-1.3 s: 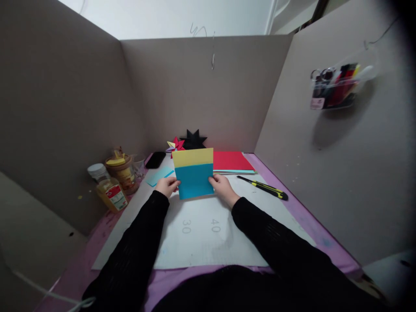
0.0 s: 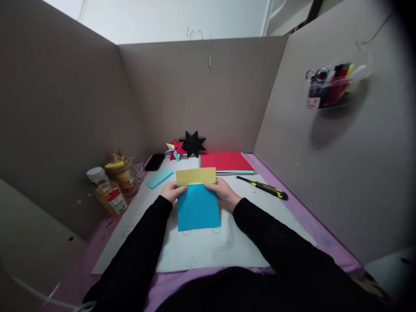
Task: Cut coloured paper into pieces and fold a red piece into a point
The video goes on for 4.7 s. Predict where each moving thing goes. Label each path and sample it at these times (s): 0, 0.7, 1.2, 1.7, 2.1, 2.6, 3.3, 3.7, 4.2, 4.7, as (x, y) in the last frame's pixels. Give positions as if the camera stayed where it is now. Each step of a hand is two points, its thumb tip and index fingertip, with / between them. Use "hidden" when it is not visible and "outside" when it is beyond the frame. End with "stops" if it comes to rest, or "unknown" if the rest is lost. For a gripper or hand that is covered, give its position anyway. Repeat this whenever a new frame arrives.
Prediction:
yellow paper: (196, 177) (197, 181) (199, 191) (197, 196) (195, 196) (199, 191) (204, 194) (202, 202) (184, 186) (207, 170)
stack of blue paper squares: (198, 207) (199, 208) (200, 214) (195, 220) (193, 216) (194, 211) (197, 213) (195, 217) (180, 203) (198, 155)
left hand: (188, 188)/(189, 186) (187, 187)/(188, 184) (184, 187)/(185, 186) (181, 187)/(184, 189) (186, 189)/(185, 182) (191, 190)/(190, 187) (195, 189)/(195, 186) (195, 186)/(195, 188) (174, 174)/(174, 176) (169, 170)/(173, 167)
right hand: (206, 186)/(202, 182) (205, 186)/(203, 182) (209, 186)/(208, 181) (217, 188)/(210, 189) (210, 192)/(205, 192) (208, 184)/(206, 187) (205, 186)/(205, 189) (200, 189)/(199, 193) (212, 179)/(210, 179) (206, 173)/(205, 172)

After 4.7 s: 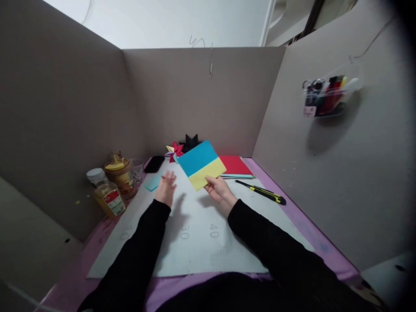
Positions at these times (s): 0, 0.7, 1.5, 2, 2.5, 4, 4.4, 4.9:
yellow paper: (207, 173) (193, 197) (194, 187) (192, 180) (193, 185) (198, 190) (183, 174) (161, 179)
stack of blue paper squares: (198, 159) (191, 194) (201, 172) (199, 165) (197, 171) (202, 180) (204, 179) (208, 194)
left hand: (169, 173)/(173, 170) (186, 202)/(185, 198) (188, 192)/(186, 191) (187, 185)/(187, 191) (174, 179)/(174, 176) (186, 177)/(188, 175) (175, 180)/(172, 181) (167, 178)/(167, 176)
right hand: (205, 177)/(205, 175) (202, 195)/(200, 190) (205, 185)/(203, 182) (198, 189)/(198, 182) (198, 194)/(198, 189) (211, 181)/(206, 181) (215, 177)/(215, 171) (210, 182)/(208, 181)

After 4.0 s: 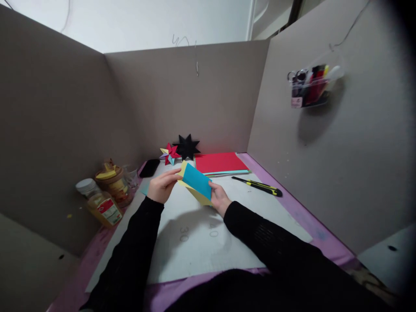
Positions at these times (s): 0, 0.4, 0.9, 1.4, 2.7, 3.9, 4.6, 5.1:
yellow paper: (194, 192) (178, 176) (156, 183) (175, 188) hidden (186, 187) stops
stack of blue paper squares: (198, 181) (200, 180) (204, 195) (195, 188) (190, 187) hidden hidden hidden
left hand: (179, 180)/(182, 178) (169, 184)/(166, 185) (162, 182)/(162, 180) unknown
right hand: (207, 181)/(202, 182) (210, 176)/(210, 171) (205, 183)/(203, 181) (204, 180)/(206, 174) (200, 192)/(197, 186) (198, 192)/(194, 186) (197, 194)/(194, 189) (197, 194)/(195, 190)

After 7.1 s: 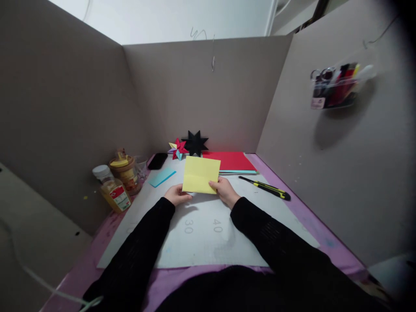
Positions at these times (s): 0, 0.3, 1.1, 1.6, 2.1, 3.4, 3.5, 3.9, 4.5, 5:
yellow paper: (201, 175) (202, 173) (204, 172) (204, 174) (199, 176) (193, 169) (192, 173) (192, 177) (201, 178) (196, 178)
left hand: (192, 197)/(193, 189) (193, 189)/(191, 190) (191, 186)/(186, 191) (190, 186)/(190, 188) (195, 192)/(191, 189) (199, 187)/(194, 183) (198, 187)/(193, 184) (192, 185)/(189, 183) (195, 195)/(194, 191) (189, 188)/(187, 180)
right hand: (209, 183)/(207, 179) (209, 182)/(208, 179) (211, 180)/(209, 177) (211, 182)/(209, 178) (208, 184)/(206, 181) (210, 177)/(212, 179) (212, 175)/(214, 178) (220, 172)/(214, 179) (210, 184)/(208, 180) (208, 186)/(206, 181)

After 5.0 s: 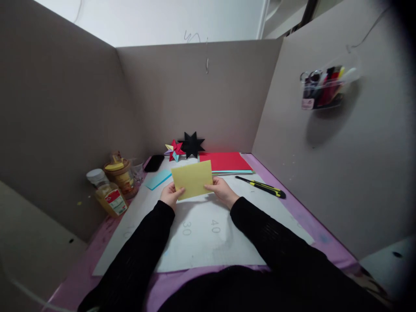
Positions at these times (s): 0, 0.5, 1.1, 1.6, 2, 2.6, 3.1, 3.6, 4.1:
yellow paper: (193, 179) (193, 185) (191, 185) (194, 190) stops
left hand: (186, 189)/(184, 182) (188, 195)/(187, 190) (187, 194)/(187, 190) (186, 195)/(188, 190) (190, 200)/(193, 199) (188, 204)/(190, 196) (181, 203)/(182, 195) (181, 196)/(184, 194) (183, 199)/(184, 194)
right hand: (205, 187)/(203, 181) (203, 191)/(200, 185) (204, 188)/(205, 184) (204, 191)/(204, 182) (205, 195)/(200, 191) (203, 210)/(195, 206) (212, 201)/(210, 198) (190, 214)/(185, 214) (191, 213)/(185, 211)

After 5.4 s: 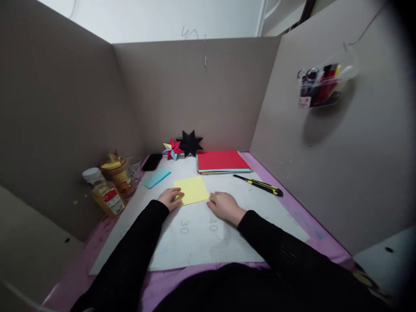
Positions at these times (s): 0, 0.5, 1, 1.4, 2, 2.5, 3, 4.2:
black and yellow utility knife: (261, 185) (260, 185) (226, 185) (229, 188) (232, 194) (233, 197) (232, 197) (224, 203)
left hand: (181, 201)/(183, 195) (192, 206)/(190, 188) (192, 202)/(191, 187) (195, 202)/(193, 190) (194, 200)/(195, 191) stops
right hand: (209, 202)/(212, 205) (251, 184)/(250, 179) (221, 186)/(217, 181) (224, 191)/(218, 190) (224, 198)/(220, 197) (225, 199)/(221, 198) (224, 199)/(220, 199) (217, 205)/(214, 204)

